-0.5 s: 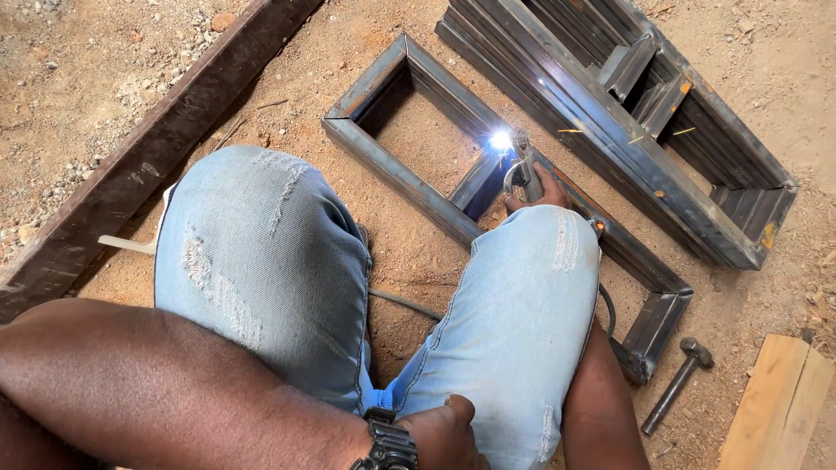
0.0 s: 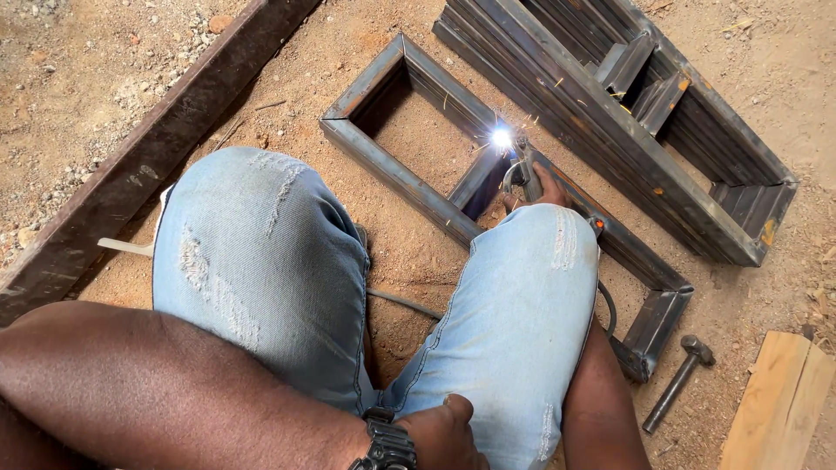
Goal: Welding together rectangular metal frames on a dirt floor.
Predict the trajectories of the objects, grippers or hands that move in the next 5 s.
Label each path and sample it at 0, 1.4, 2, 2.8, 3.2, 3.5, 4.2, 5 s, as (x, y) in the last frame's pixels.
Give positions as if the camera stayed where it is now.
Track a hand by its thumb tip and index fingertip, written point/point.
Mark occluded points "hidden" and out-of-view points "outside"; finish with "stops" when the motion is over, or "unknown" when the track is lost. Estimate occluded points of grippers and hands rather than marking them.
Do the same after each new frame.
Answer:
left hand: (428, 465)/(462, 453) (430, 461)/(447, 450) outside/(445, 451) outside/(450, 448) outside/(446, 450) outside/(445, 449) outside/(449, 452) outside/(445, 451)

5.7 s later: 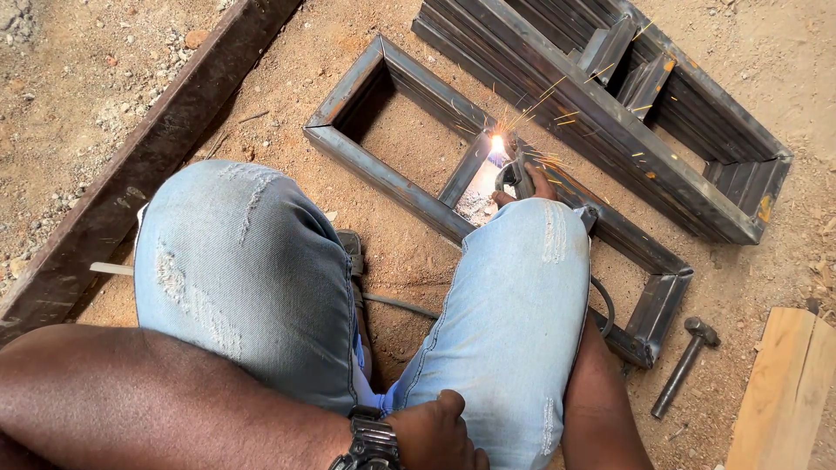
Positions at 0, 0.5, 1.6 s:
welding electrode holder: (517, 172) (545, 163) outside
left hand: (442, 467)/(444, 450) (448, 468)/(447, 445) (324, 363)/(343, 276)
right hand: (496, 199)/(528, 167) (534, 188)/(557, 169) outside

